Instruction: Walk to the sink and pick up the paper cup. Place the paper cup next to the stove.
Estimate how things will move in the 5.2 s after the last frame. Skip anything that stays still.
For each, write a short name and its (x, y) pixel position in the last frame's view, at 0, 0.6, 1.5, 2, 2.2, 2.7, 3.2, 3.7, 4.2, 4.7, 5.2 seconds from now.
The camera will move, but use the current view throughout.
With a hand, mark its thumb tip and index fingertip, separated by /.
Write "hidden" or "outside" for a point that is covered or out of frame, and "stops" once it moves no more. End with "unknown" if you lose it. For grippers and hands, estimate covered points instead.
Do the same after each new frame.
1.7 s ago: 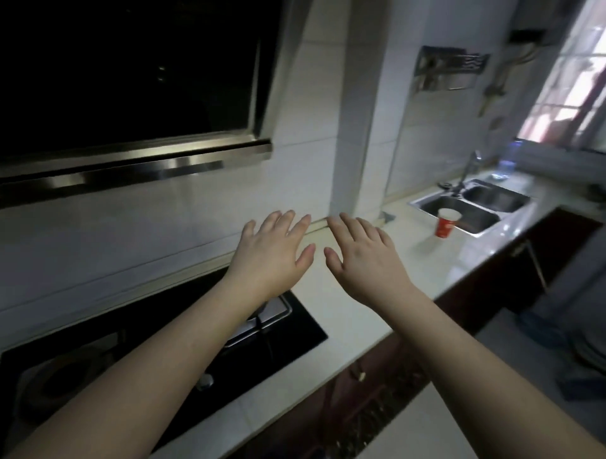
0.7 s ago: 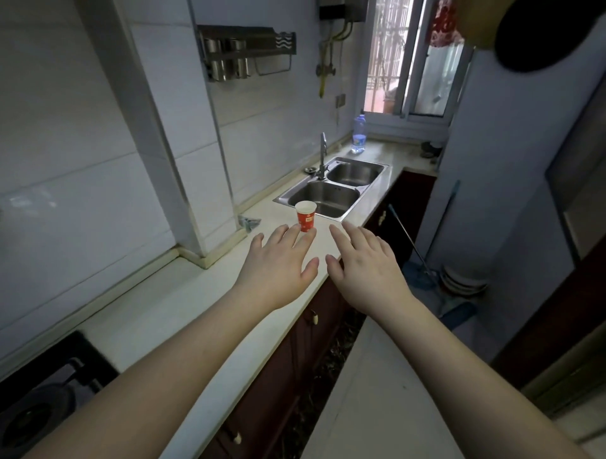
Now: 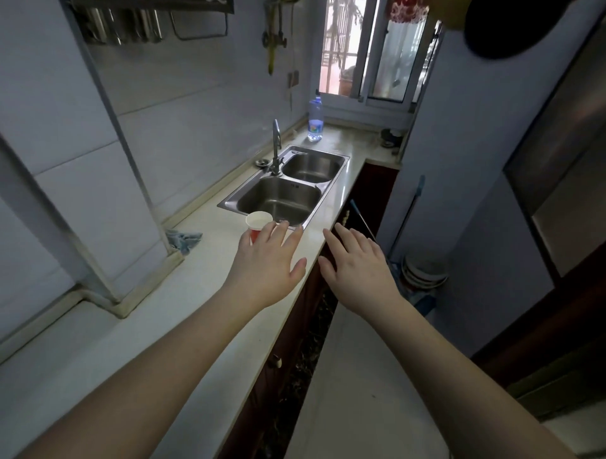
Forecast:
red and white paper cup: (258, 225) (258, 225) (258, 225) (258, 225) (260, 225) (254, 235) (244, 280) (234, 386) outside outside outside
left hand: (303, 253)/(299, 221) (322, 227)/(312, 206) (280, 222)/(266, 203) (273, 225)/(253, 206) (271, 226)/(255, 213) (267, 231)/(249, 223) (259, 269)/(233, 264) (257, 365)/(215, 367) (196, 435)/(143, 451) outside outside
right hand: (321, 256)/(327, 225) (332, 218)/(331, 205) (290, 210)/(284, 198) (282, 211)/(273, 203) (282, 209)/(271, 204) (271, 213)/(256, 209) (258, 253)/(237, 251) (249, 343)/(217, 347) (183, 405)/(142, 413) (86, 458)/outside outside

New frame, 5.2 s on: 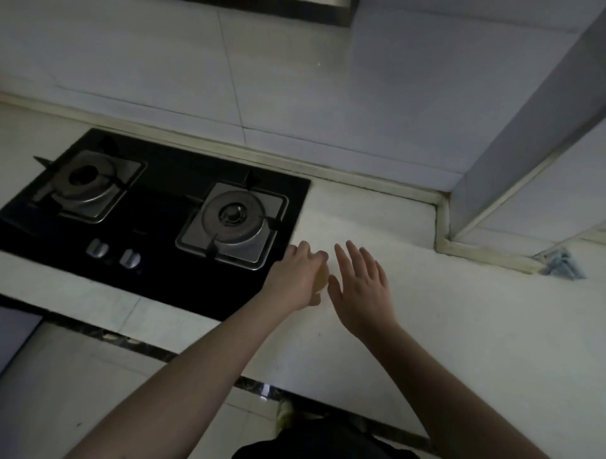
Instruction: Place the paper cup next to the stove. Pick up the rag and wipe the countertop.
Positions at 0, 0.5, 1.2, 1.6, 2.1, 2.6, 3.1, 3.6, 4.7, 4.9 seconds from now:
red and white paper cup: (316, 275) (317, 261) (303, 265) stops
blue-grey rag: (562, 265) (562, 265) (562, 265) (562, 265) (562, 265) (562, 265) (562, 265) (562, 265) (566, 281) outside
left hand: (320, 292)/(323, 254) (320, 279)/(326, 244) (370, 285)/(375, 246) (478, 390)/(488, 350) outside outside outside outside outside outside
right hand: (328, 274)/(339, 242) (338, 282)/(350, 252) (384, 311)/(400, 283) (502, 395)/(519, 367) outside outside outside outside (546, 305)/(536, 276) outside/(578, 349)

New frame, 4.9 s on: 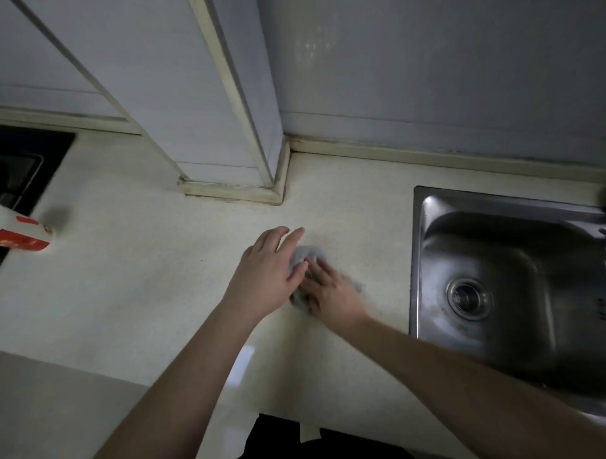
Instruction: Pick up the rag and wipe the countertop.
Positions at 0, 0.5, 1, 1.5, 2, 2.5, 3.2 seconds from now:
blue-grey rag: (314, 274) (375, 323) (372, 220) (336, 318) (369, 226) (305, 169) (294, 171)
left hand: (303, 261)/(299, 226) (348, 321)/(347, 286) (323, 315)/(326, 276) (323, 298)/(325, 264) (309, 276)/(318, 244) (265, 258)/(270, 222) (261, 257)/(261, 225)
right hand: (307, 296)/(298, 277) (375, 350)/(366, 319) (364, 242)/(363, 211) (346, 346)/(325, 322) (371, 245)/(366, 215) (304, 187)/(302, 158) (292, 205)/(302, 176)

